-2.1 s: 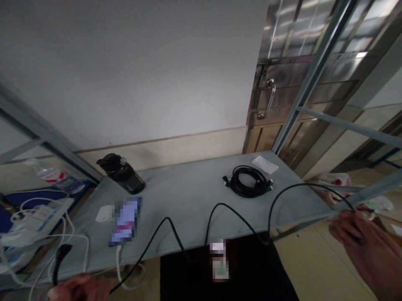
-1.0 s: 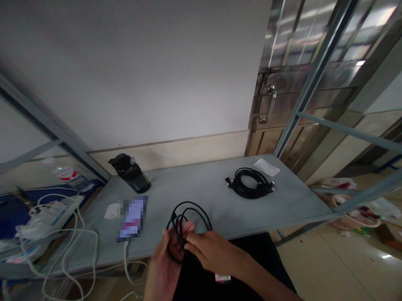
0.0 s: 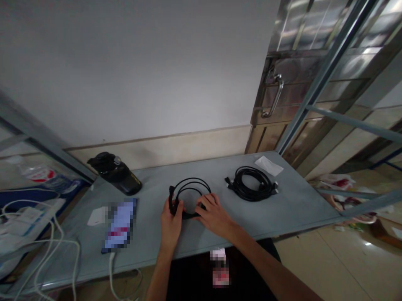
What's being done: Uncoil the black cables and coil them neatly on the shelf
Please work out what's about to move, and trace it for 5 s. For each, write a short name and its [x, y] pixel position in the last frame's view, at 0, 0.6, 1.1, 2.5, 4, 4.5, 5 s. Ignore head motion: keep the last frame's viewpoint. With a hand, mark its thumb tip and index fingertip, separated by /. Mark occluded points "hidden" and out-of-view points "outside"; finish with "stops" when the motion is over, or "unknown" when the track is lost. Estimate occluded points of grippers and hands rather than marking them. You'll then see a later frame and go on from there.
black HDMI cable: [254, 183] [254, 183] [254, 183] [254, 184] [244, 225] [255, 230] [241, 234]
left hand: [184, 200]/[179, 196] [184, 201]/[172, 192] [194, 207]/[198, 202] [190, 204]/[190, 202] [254, 279]/[255, 259] unknown
right hand: [194, 219]/[196, 213] [205, 209]/[193, 205] [205, 203]/[199, 196] [261, 195]/[262, 192] [269, 231]/[261, 244] [286, 243]/[269, 239] [255, 266]/[243, 254]

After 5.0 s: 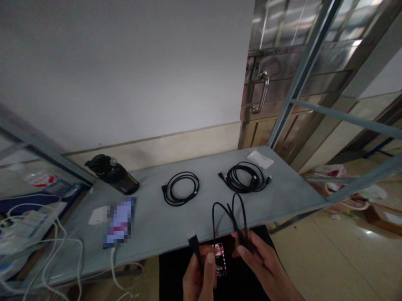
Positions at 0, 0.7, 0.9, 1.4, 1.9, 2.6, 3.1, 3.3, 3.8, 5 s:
black HDMI cable: [229, 222] [215, 224] [217, 223] [214, 219] [217, 219] [215, 221] [214, 223] [216, 222] [215, 224] [212, 223]
left hand: [209, 252]/[217, 253] [214, 233]/[208, 249] [204, 231]/[198, 247] [147, 236]/[145, 241] [165, 238]/[167, 240] [211, 232]/[215, 229] [207, 228]/[207, 233] [201, 226]/[202, 224] [204, 233]/[208, 230] [208, 231]/[200, 234]
right hand: [240, 247]/[231, 239] [221, 242]/[212, 249] [236, 228]/[228, 235] [289, 212]/[281, 213] [267, 219]/[259, 226] [227, 242]/[226, 240] [229, 242]/[225, 241] [230, 243]/[226, 244] [223, 250]/[223, 257] [224, 255]/[214, 248]

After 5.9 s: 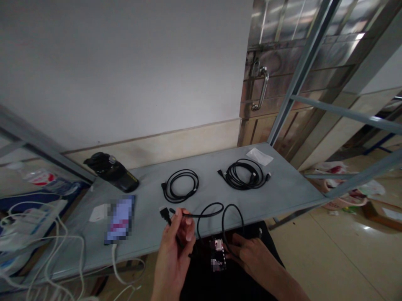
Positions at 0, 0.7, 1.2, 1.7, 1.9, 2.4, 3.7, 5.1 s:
black HDMI cable: [211, 220] [225, 214] [225, 212] [223, 216] [226, 216] [225, 216] [217, 215] [212, 219]
left hand: [185, 209]/[188, 214] [209, 237]/[219, 241] [209, 230]/[210, 228] [210, 226]/[207, 222] [211, 224]/[210, 220] [214, 225]/[215, 230] [203, 221]/[203, 216] [207, 245]/[209, 237]
right hand: [233, 251]/[225, 250] [227, 222]/[223, 226] [222, 236]/[213, 222] [216, 240]/[206, 229] [216, 242]/[208, 234] [215, 243]/[205, 234] [225, 243]/[207, 234] [224, 248]/[228, 254]

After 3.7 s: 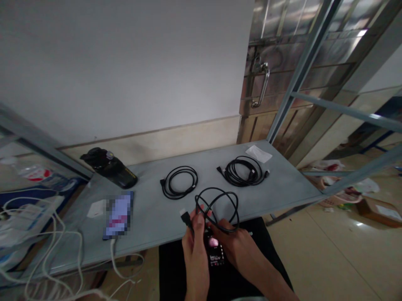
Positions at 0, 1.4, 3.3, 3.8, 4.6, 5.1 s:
black HDMI cable: [216, 211] [212, 215] [215, 208] [210, 217] [203, 230] [188, 243]
left hand: [202, 217]/[202, 211] [206, 240]/[208, 232] [118, 243]/[131, 234] unknown
right hand: [224, 238]/[206, 230] [223, 242]/[227, 248] [313, 202]/[311, 216] unknown

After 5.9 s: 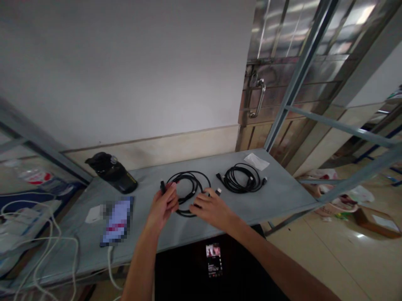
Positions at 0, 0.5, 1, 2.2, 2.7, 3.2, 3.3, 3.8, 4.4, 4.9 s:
black HDMI cable: [190, 192] [184, 186] stops
black HDMI cable: [243, 177] [243, 177] [243, 177] [243, 177] [243, 177] [243, 178] [243, 178] [245, 175] [254, 175] [290, 193]
left hand: [178, 184]/[178, 187] [175, 181]/[168, 176] [173, 180]/[164, 175] [170, 182]/[169, 176] [168, 182]/[168, 176] [168, 179]/[168, 176] [167, 179]/[167, 176] [171, 183]/[172, 181] [177, 207]/[178, 207] [179, 207]/[181, 209]
right hand: [193, 211]/[193, 211] [189, 198]/[191, 193] [203, 184]/[191, 184] [202, 178]/[200, 173] [202, 177]/[198, 172] [244, 191]/[242, 184] [244, 193]/[242, 187] [245, 186]/[246, 184] [248, 182]/[253, 187] [282, 199]/[275, 212]

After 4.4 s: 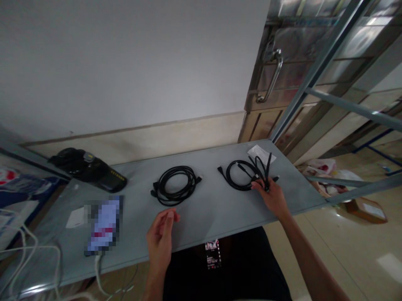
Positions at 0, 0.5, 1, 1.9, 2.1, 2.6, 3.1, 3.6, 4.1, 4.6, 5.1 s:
black HDMI cable: [259, 171] [304, 198] [235, 234] hidden hidden [215, 231] [185, 246] [208, 229] [200, 226] [198, 211] [200, 211]
left hand: [171, 214]/[173, 211] [173, 215]/[176, 214] [186, 240]/[202, 226] unknown
right hand: [253, 182]/[257, 185] [297, 208]/[284, 219] [224, 251]/[216, 257] unknown

